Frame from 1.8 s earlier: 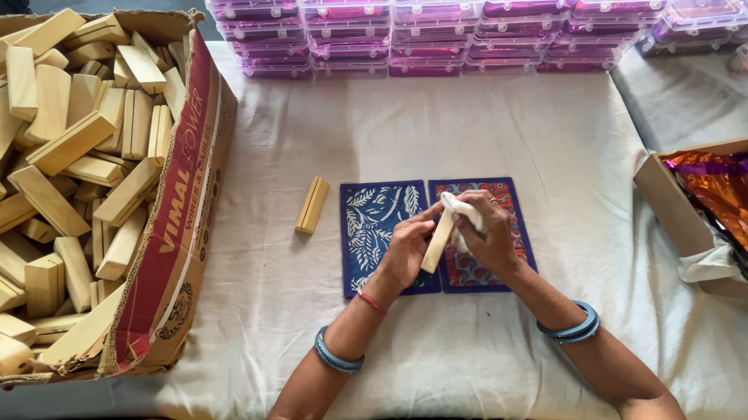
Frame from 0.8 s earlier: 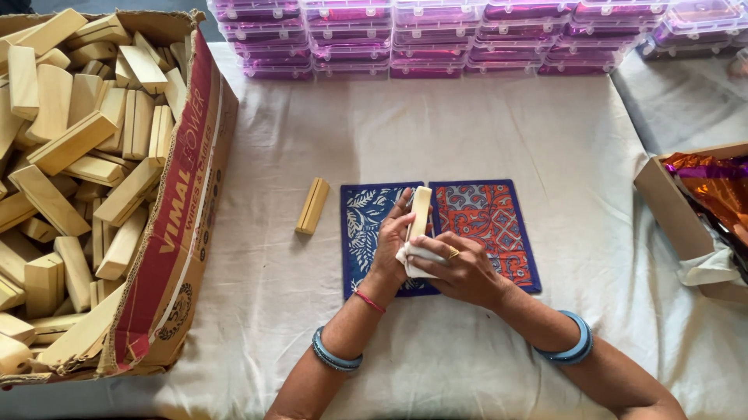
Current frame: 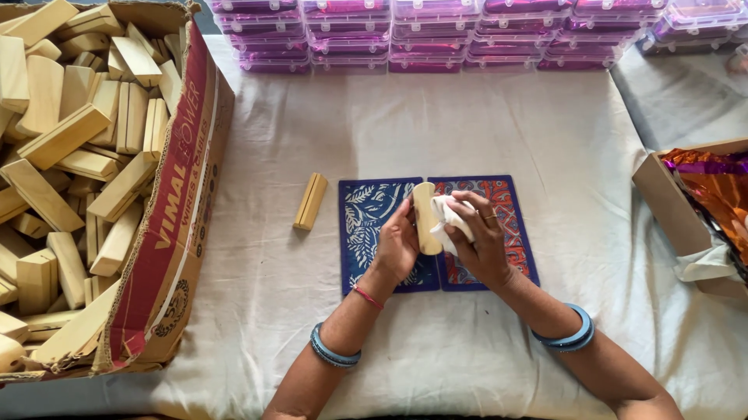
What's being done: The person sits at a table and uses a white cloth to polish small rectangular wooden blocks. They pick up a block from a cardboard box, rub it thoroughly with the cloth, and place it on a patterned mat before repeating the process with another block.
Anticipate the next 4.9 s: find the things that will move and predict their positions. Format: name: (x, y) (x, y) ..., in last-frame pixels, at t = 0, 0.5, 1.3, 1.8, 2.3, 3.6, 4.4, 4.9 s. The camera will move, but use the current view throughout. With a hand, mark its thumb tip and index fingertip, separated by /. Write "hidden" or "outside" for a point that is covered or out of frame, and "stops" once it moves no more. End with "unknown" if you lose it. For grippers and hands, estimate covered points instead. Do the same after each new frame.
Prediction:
rounded wooden block: (427, 218) (419, 219) (426, 225) (427, 232) (415, 219) (431, 203) (431, 208) (436, 219)
white cloth: (449, 222) (417, 255) (427, 239) (451, 216) (430, 232) (425, 243) (427, 244) (463, 207)
left hand: (406, 200)/(425, 187) (404, 206)/(414, 182) (397, 201)/(430, 188) (425, 211)/(442, 199) (404, 204)/(420, 194) (407, 204)/(430, 191) (411, 205)/(431, 210) (426, 213)/(440, 220)
right hand: (448, 223)/(451, 201) (428, 273)/(407, 256) (431, 250)/(426, 228) (446, 230)/(443, 209) (433, 236)/(428, 209) (431, 258)/(415, 236) (437, 254)/(423, 235) (465, 216)/(456, 192)

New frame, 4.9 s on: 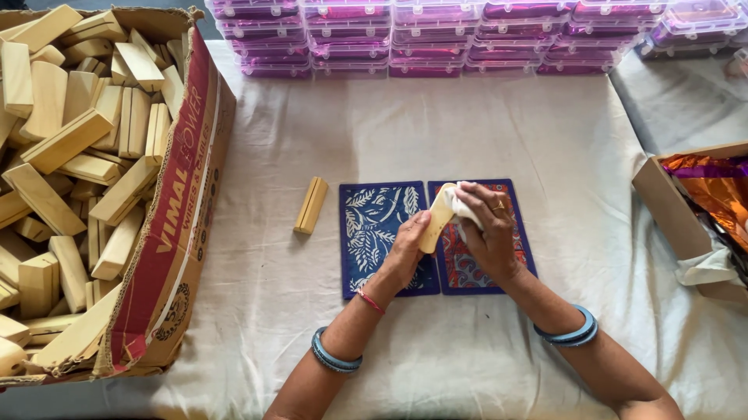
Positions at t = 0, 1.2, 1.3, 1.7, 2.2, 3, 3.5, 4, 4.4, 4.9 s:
rounded wooden block: (437, 218) (429, 214) (430, 212) (424, 201) (416, 201) (425, 204) (446, 219) (430, 215) (428, 212) (421, 207)
white cloth: (464, 207) (422, 250) (427, 238) (436, 233) (437, 238) (438, 236) (472, 211) (422, 251) (425, 251) (435, 252)
left hand: (427, 212)/(442, 219) (412, 207)/(430, 205) (412, 207)/(431, 205) (419, 208)/(419, 189) (422, 215)/(415, 193) (425, 212)/(415, 189) (448, 232)/(442, 194) (395, 200)/(431, 190) (400, 202)/(424, 187) (416, 215)/(408, 181)
right hand: (467, 215)/(458, 191) (435, 265)/(411, 253) (436, 255)/(419, 242) (448, 243)/(434, 222) (437, 246)/(424, 222) (435, 246)/(431, 219) (472, 203)/(484, 187) (423, 272)/(411, 249) (427, 268)/(415, 258) (437, 263)/(428, 260)

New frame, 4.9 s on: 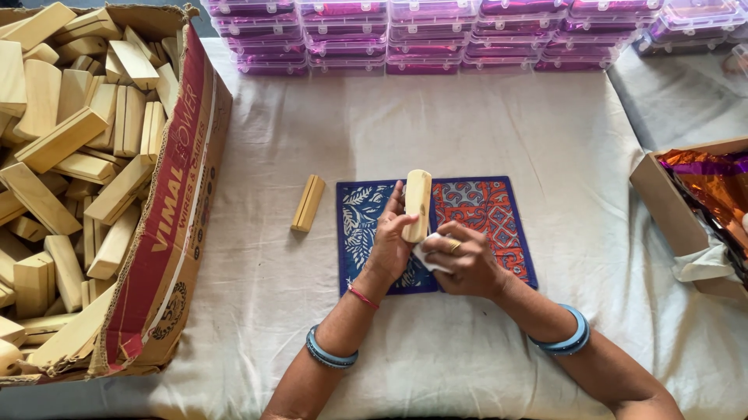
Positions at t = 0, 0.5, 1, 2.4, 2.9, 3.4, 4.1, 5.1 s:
rounded wooden block: (417, 207) (425, 215) (426, 218) (412, 209) (435, 243) (428, 232) (417, 220) (410, 218)
white cloth: (431, 251) (430, 228) (419, 246) (426, 254) (464, 223) (450, 222) (432, 248) (411, 257)
left hand: (412, 214)/(404, 180) (401, 202)/(424, 188) (398, 200)/(429, 190) (414, 205)/(422, 202) (446, 230)/(459, 227) (424, 211)/(441, 218) (417, 205)/(427, 207) (377, 196)/(404, 186)
right hand: (433, 262)/(424, 259) (431, 248)/(418, 226) (422, 266)/(405, 249) (425, 270)/(416, 253) (458, 209)/(452, 199) (449, 211)/(449, 191) (426, 240)/(432, 234) (419, 267)/(400, 242)

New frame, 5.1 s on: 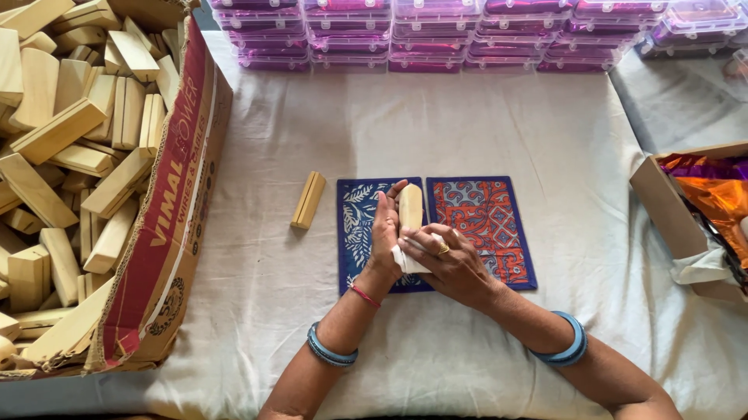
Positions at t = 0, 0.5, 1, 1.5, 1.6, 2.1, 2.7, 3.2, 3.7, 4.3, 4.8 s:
rounded wooden block: (410, 216) (419, 219) (441, 242) (422, 226) (416, 221) (433, 226) (432, 222) stops
white cloth: (411, 255) (419, 257) (470, 203) (435, 229) (419, 248) (458, 212) (464, 212) (420, 234) (416, 236) (462, 216) (433, 238)
left hand: (377, 193)/(405, 184) (383, 194)/(417, 178) (451, 228)/(453, 199) (408, 206)/(422, 189) (401, 206)/(416, 189) (436, 227)/(441, 193) (421, 253)/(406, 218) (416, 251)/(404, 229) (414, 249)/(404, 230) (439, 230)/(432, 200) (430, 239)/(443, 204)
right hand: (418, 265)/(400, 240) (420, 267)/(412, 242) (460, 200)/(466, 182) (432, 234)/(431, 214) (423, 256)/(419, 234) (455, 207)/(458, 187) (462, 197)/(468, 184) (422, 245)/(413, 232) (431, 246)/(418, 234) (478, 215)/(473, 198) (436, 240)/(430, 225)

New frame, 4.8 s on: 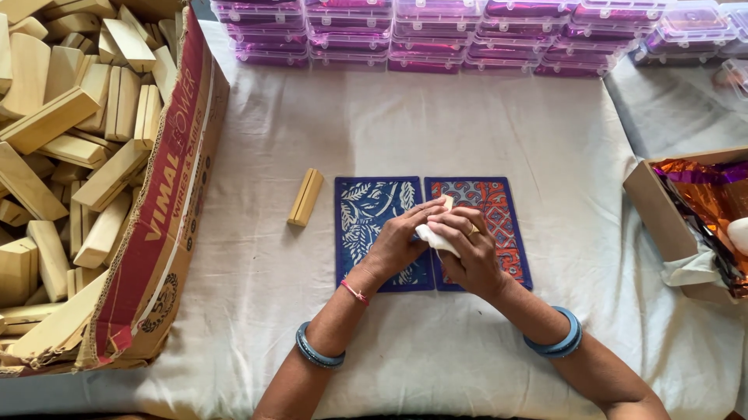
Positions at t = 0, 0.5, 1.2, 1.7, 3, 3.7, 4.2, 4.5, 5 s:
rounded wooden block: (435, 218) (446, 208) (452, 209) (440, 205) (423, 205) (408, 217) (426, 227) (422, 222) (430, 223)
white cloth: (435, 238) (461, 219) (444, 216) (473, 207) (455, 223) (435, 232) (446, 224) (416, 267) (455, 219)
left hand: (431, 239)/(445, 205) (440, 239)/(435, 204) (437, 231)/(435, 216) (423, 212)/(424, 203) (396, 191)/(410, 197) (387, 189)/(409, 174) (407, 202)/(436, 185) (398, 197)/(430, 184) (435, 213)/(444, 199)
right hand: (437, 240)/(432, 225) (458, 208)/(454, 198) (449, 224)/(441, 207) (475, 200)/(471, 181) (442, 219)/(448, 189) (430, 235)/(440, 205) (443, 233)/(438, 207) (412, 272)/(406, 259) (448, 218)/(452, 201)

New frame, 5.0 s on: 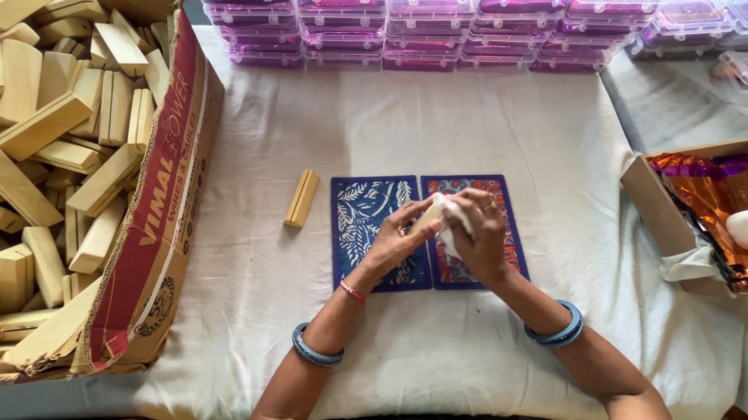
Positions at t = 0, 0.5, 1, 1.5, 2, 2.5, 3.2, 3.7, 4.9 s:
rounded wooden block: (425, 223) (410, 229) (402, 218) (403, 211) (414, 217) (432, 208) (425, 198) (418, 198) (352, 191)
white cloth: (450, 218) (432, 226) (411, 237) (405, 242) (430, 233) (459, 204) (416, 230) (415, 237) (437, 220)
left hand: (430, 213)/(439, 198) (393, 192)/(427, 204) (382, 191)/(413, 199) (394, 199)/(389, 178) (403, 203)/(404, 186) (415, 208)/(432, 198) (403, 200)/(419, 188) (400, 197)/(421, 204) (415, 318)/(420, 288)
right hand: (443, 217)/(447, 200) (433, 223)/(434, 192) (414, 249)/(407, 225) (408, 259)/(394, 241) (419, 246)/(425, 223) (458, 203)/(464, 177) (431, 239)/(409, 222) (431, 245)/(411, 231) (446, 230)/(436, 211)

